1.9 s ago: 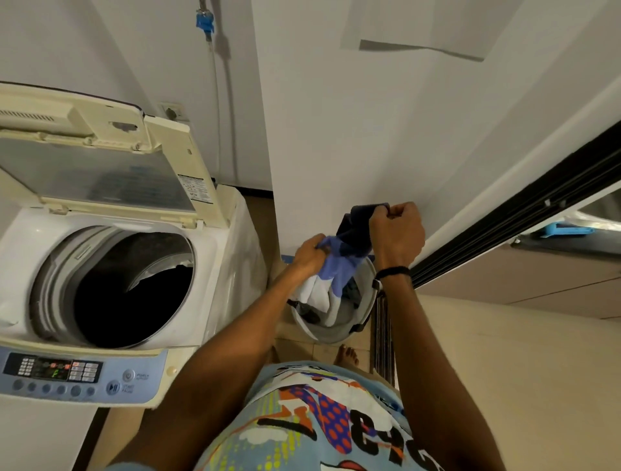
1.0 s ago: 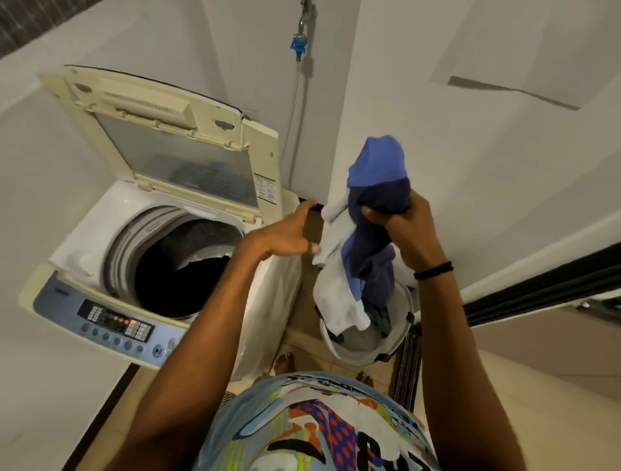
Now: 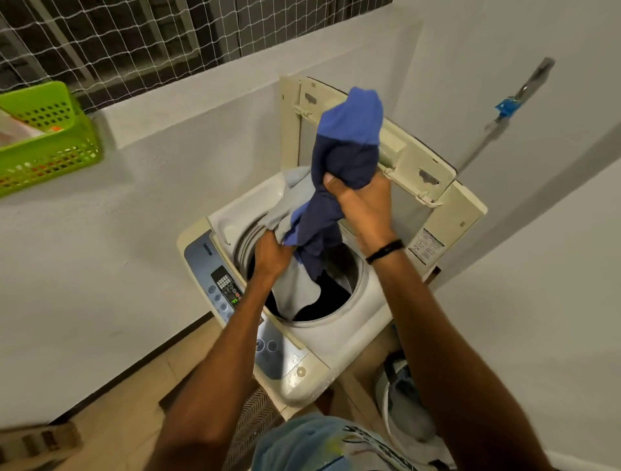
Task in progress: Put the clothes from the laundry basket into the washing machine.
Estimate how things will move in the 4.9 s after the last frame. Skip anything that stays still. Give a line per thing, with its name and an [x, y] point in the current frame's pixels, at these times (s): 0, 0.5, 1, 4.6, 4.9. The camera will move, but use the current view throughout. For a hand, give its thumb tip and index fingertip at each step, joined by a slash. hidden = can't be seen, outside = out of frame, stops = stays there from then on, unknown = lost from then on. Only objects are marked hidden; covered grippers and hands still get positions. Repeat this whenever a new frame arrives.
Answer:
blue, navy and grey garment: [325, 199] [298, 283] [303, 286] stops
bundle of grey-blue clothes: [408, 393] [408, 393] [408, 393] [298, 219] [292, 239]
left hand: [294, 241]/[283, 237] [296, 280]/[281, 271] [408, 331]/[410, 326] [270, 213]/[281, 210] [279, 218]/[281, 229]
right hand: [322, 181]/[337, 171] [335, 282]/[339, 281] [425, 359]/[429, 368] [290, 205]/[317, 206] [290, 230]/[314, 238]

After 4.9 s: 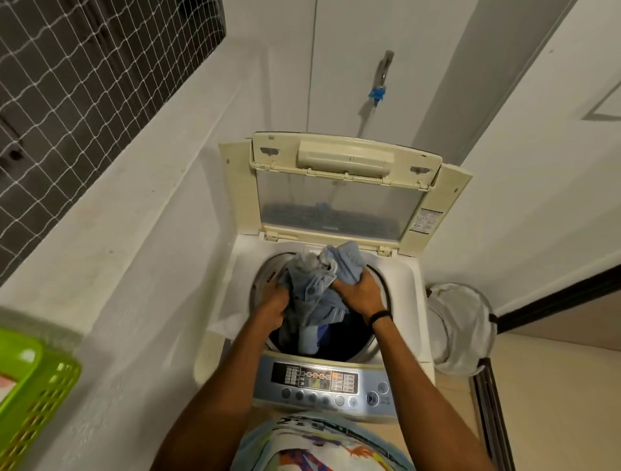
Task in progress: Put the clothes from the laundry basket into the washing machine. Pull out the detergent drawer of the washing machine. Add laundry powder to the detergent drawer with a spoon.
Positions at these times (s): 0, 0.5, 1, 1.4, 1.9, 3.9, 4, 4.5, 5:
bundle of grey-blue clothes: [318, 286] [308, 305] [308, 301] [314, 306] [314, 306] [318, 304] [313, 307] [165, 361] [165, 361]
left hand: [291, 277]/[292, 285] [287, 301]/[282, 293] [302, 296]/[303, 295] [320, 251]/[320, 261] [318, 248]/[321, 253] [296, 295]/[287, 300] [288, 292]/[280, 297] [226, 311]/[214, 302] outside
right hand: [328, 279]/[342, 272] [330, 292]/[332, 292] [330, 293]/[327, 298] [335, 246]/[331, 259] [337, 249]/[340, 261] [317, 299]/[314, 303] [311, 303]/[308, 305] [250, 304]/[247, 306] [47, 286]/[42, 287]

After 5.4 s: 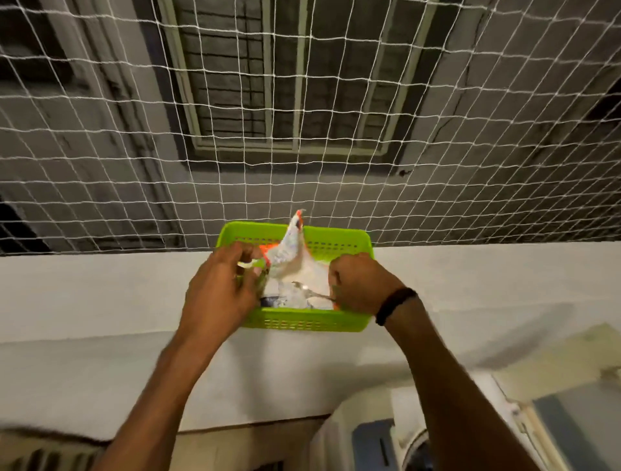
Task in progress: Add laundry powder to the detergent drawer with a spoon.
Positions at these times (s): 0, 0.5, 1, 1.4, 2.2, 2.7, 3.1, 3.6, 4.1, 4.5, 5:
metal spoon: [310, 290] [311, 293] [336, 263] [306, 291] [302, 282] [296, 286] [315, 273] [327, 271] [343, 277] [396, 315] [525, 454]
white and orange laundry powder packet: [296, 272] [299, 293] [299, 297] [294, 298] [293, 299] [294, 296] [296, 295] [300, 285] [298, 272] [277, 256] [277, 256]
left hand: [261, 268]/[263, 259] [279, 276]/[269, 265] [282, 286]/[267, 261] [276, 280]/[265, 264] [275, 255]/[279, 258] [275, 249]/[278, 250] [272, 256]/[274, 252] [277, 257]/[273, 245] [292, 258]/[287, 237] [359, 297]/[360, 282] [495, 423]/[499, 416]
right hand: [336, 281]/[335, 278] [336, 288]/[336, 285] [360, 253]/[363, 255] [330, 271]/[333, 272] [324, 269]/[321, 274] [323, 270]/[316, 277] [355, 267]/[340, 265] [368, 278]/[357, 273] [388, 293]/[377, 291] [460, 355]/[444, 348] outside

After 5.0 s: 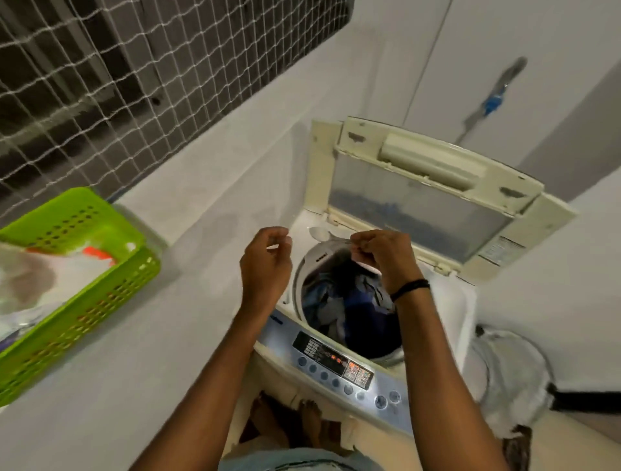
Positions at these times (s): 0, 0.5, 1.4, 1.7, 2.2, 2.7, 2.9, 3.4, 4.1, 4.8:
metal spoon: [330, 236] [388, 255] [380, 252] [332, 217] [150, 207] [59, 261] [60, 256] [69, 272] [45, 287] [49, 255]
white and orange laundry powder packet: [39, 286] [39, 286] [39, 286] [39, 286] [39, 286] [110, 283] [116, 281] [112, 280] [107, 283] [108, 278]
left hand: [285, 238]/[286, 232] [354, 256]/[353, 247] [347, 252]/[344, 232] [294, 215]/[293, 196] [51, 206]/[48, 184] outside outside outside outside [0, 282]/outside
right hand: [359, 249]/[354, 241] [402, 268]/[398, 266] [391, 265]/[387, 258] [348, 233]/[348, 228] [204, 216]/[192, 211] [79, 246]/[72, 241] [79, 244]/[73, 241] [80, 239]/[86, 239] [62, 256]/[68, 269] [108, 221]/[90, 231]

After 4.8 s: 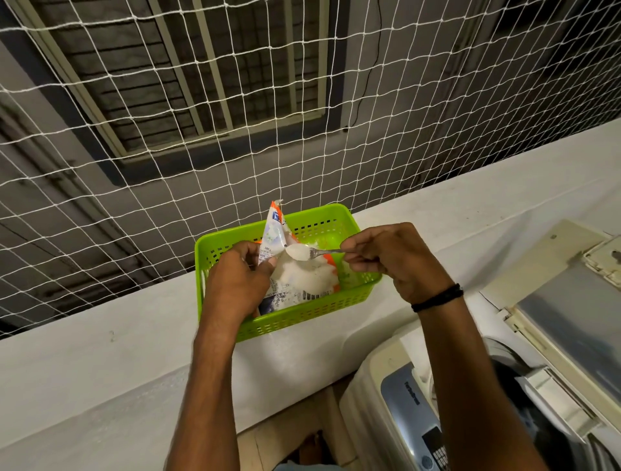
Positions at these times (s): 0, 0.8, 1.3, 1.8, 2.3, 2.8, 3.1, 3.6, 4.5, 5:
metal spoon: [313, 253] [358, 266] [476, 316] [614, 414] [592, 418] [596, 419] [580, 380] [455, 263] [322, 253] [322, 249]
white and orange laundry powder packet: [294, 270] [296, 258] [277, 259] [277, 259] [277, 259] [277, 259] [277, 259] [277, 259] [297, 278] [294, 283]
left hand: [275, 256]/[268, 256] [288, 255]/[278, 229] [438, 292]/[445, 279] [553, 372]/[564, 360] [539, 409]/[542, 385] [537, 394]/[533, 368] [537, 353]/[532, 332] [430, 263]/[431, 240] [276, 253]/[269, 252] [265, 251]/[263, 253]
right hand: [364, 247]/[347, 248] [415, 275]/[395, 268] [540, 356]/[521, 341] outside [603, 451]/[597, 431] [610, 446]/[607, 435] [599, 406]/[597, 401] [506, 294]/[500, 285] [339, 233]/[336, 236] [342, 237]/[339, 241]

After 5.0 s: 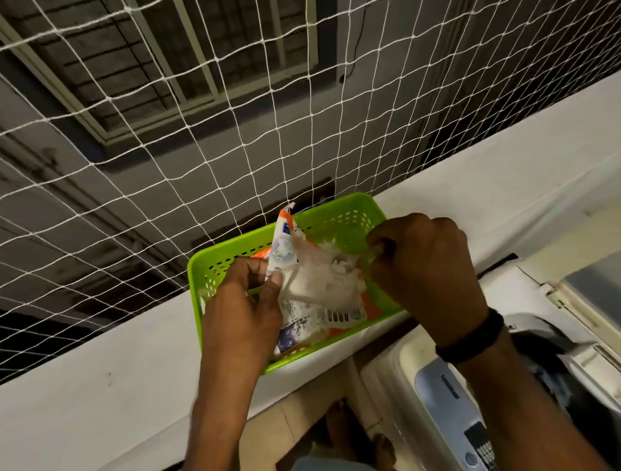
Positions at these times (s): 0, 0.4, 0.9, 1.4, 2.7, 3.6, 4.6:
metal spoon: [349, 262] [348, 266] [323, 266] [316, 295] [392, 269] outside outside
white and orange laundry powder packet: [312, 289] [313, 289] [309, 292] [302, 292] [351, 298] hidden hidden
left hand: [276, 269]/[274, 272] [279, 268]/[276, 270] [275, 272]/[271, 272] [273, 272]/[269, 272] [339, 277]/[335, 272] [603, 348]/[615, 344] [600, 346]/[599, 325]
right hand: [378, 249]/[369, 247] [377, 254]/[364, 241] [349, 251]/[339, 248] [334, 275]/[335, 287] [468, 274]/[452, 266] outside outside

